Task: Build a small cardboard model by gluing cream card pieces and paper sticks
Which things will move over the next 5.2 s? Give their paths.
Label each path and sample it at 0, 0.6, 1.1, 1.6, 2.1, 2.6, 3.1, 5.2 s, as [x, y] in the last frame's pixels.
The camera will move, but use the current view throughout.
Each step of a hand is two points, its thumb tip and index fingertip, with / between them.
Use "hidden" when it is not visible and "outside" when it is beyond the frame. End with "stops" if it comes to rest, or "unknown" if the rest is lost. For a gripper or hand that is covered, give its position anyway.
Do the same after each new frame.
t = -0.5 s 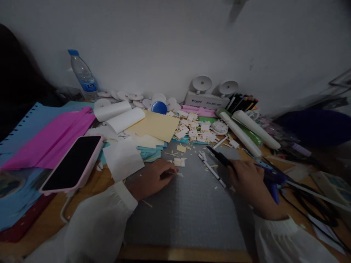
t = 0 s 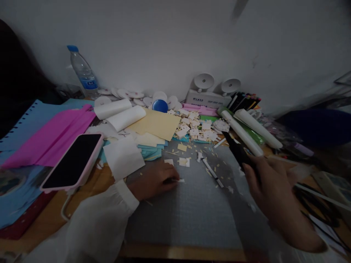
black utility knife: [238, 152] [232, 160] [226, 167] stops
blue hot glue gun: [270, 175] [270, 175] [270, 175] [270, 175] [270, 175] [270, 175] [270, 175] [308, 180]
cream card piece with paper strips: [184, 162] [184, 162] [184, 162] [185, 177] [184, 187] stops
small white card piece: hidden hidden hidden hidden [190, 185] [181, 176] [179, 183] [172, 162]
left hand: [179, 183]/[178, 182] [159, 150]/[162, 149] [164, 156]/[169, 155] [170, 168]/[175, 162] [185, 191]/[184, 180] [178, 172]/[178, 174] [165, 151]/[165, 158] [174, 162]/[171, 159]
right hand: [242, 166]/[241, 159] [210, 160]/[203, 150] [195, 160]/[194, 154] [190, 182]/[188, 182] [189, 190]/[182, 178] [186, 183]/[185, 180] [185, 193]/[185, 193] [284, 173]/[290, 175]

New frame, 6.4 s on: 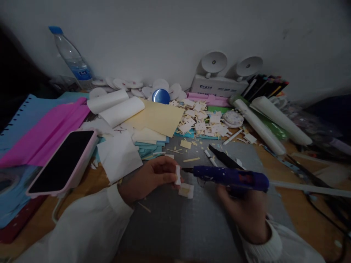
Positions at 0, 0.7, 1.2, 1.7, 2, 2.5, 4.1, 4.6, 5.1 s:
blue hot glue gun: [231, 178] [228, 178] [227, 182] [225, 184] [226, 185] [227, 185] hidden [287, 175] [286, 173]

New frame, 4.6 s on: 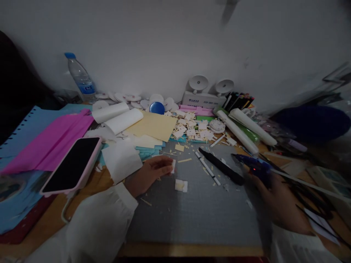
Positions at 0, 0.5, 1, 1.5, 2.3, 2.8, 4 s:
small white card piece: [173, 167] [178, 171] [184, 181] [183, 182] [182, 182] [183, 183] [181, 177]
left hand: [173, 167]/[173, 163] [177, 174]/[178, 168] [184, 184]/[186, 176] [181, 191]/[179, 178] [179, 185]/[177, 185] [177, 190]/[177, 189] [178, 178]/[175, 174]

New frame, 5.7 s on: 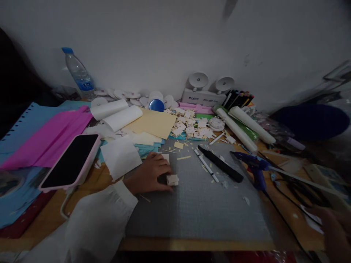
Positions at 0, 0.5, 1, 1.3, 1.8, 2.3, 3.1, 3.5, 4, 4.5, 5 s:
plain cream card square: [166, 158] [167, 161] [162, 151] [158, 147] stops
thin cream paper stick: [184, 158] [184, 158] [184, 158] [184, 158] [181, 156] [182, 154] [179, 155] [180, 156] [178, 159] [175, 162] [173, 166]
left hand: [175, 192]/[171, 177] [166, 165]/[170, 158] [162, 155]/[164, 147] [159, 151]/[159, 145] [156, 151]/[162, 145] [150, 153]/[158, 157] [153, 156]/[161, 159] [153, 155]/[162, 159] [154, 155]/[162, 160] [159, 158]/[167, 160] [169, 166]/[171, 166]

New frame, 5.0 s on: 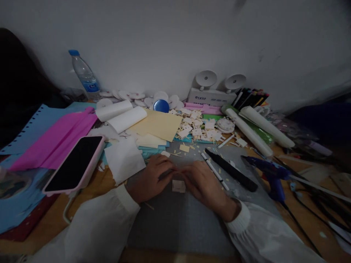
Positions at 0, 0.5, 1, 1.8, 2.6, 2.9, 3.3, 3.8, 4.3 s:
thin cream paper stick: [178, 172] [181, 169] [184, 171] [179, 168] [179, 167] [176, 167] [180, 167] [183, 172] [186, 177]
left hand: [175, 171]/[177, 171] [174, 168]/[176, 169] [174, 170]/[177, 167] [173, 168]/[174, 171] [172, 166]/[176, 168] [173, 167]/[177, 168] [174, 167]/[176, 169] [171, 166]/[177, 161] [177, 176]/[175, 181]
right hand: [182, 176]/[180, 174] [189, 172]/[188, 175] [190, 173]/[189, 175] [208, 160]/[211, 172] [192, 177]/[184, 166] [243, 199]/[235, 191] unknown

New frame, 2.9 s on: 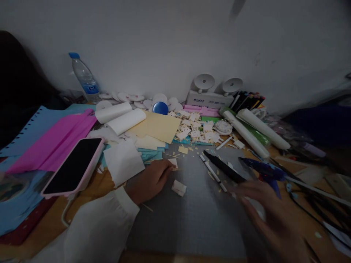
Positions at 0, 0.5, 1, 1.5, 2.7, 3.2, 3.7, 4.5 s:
thin cream paper stick: [175, 169] [179, 169] [181, 174] [185, 179] [185, 183] stops
left hand: [172, 169]/[176, 170] [173, 169]/[175, 171] [170, 168]/[176, 163] [176, 178]/[174, 183] [176, 180]/[176, 183] [173, 179]/[176, 184] [173, 182]/[176, 184] [170, 169]/[167, 179]

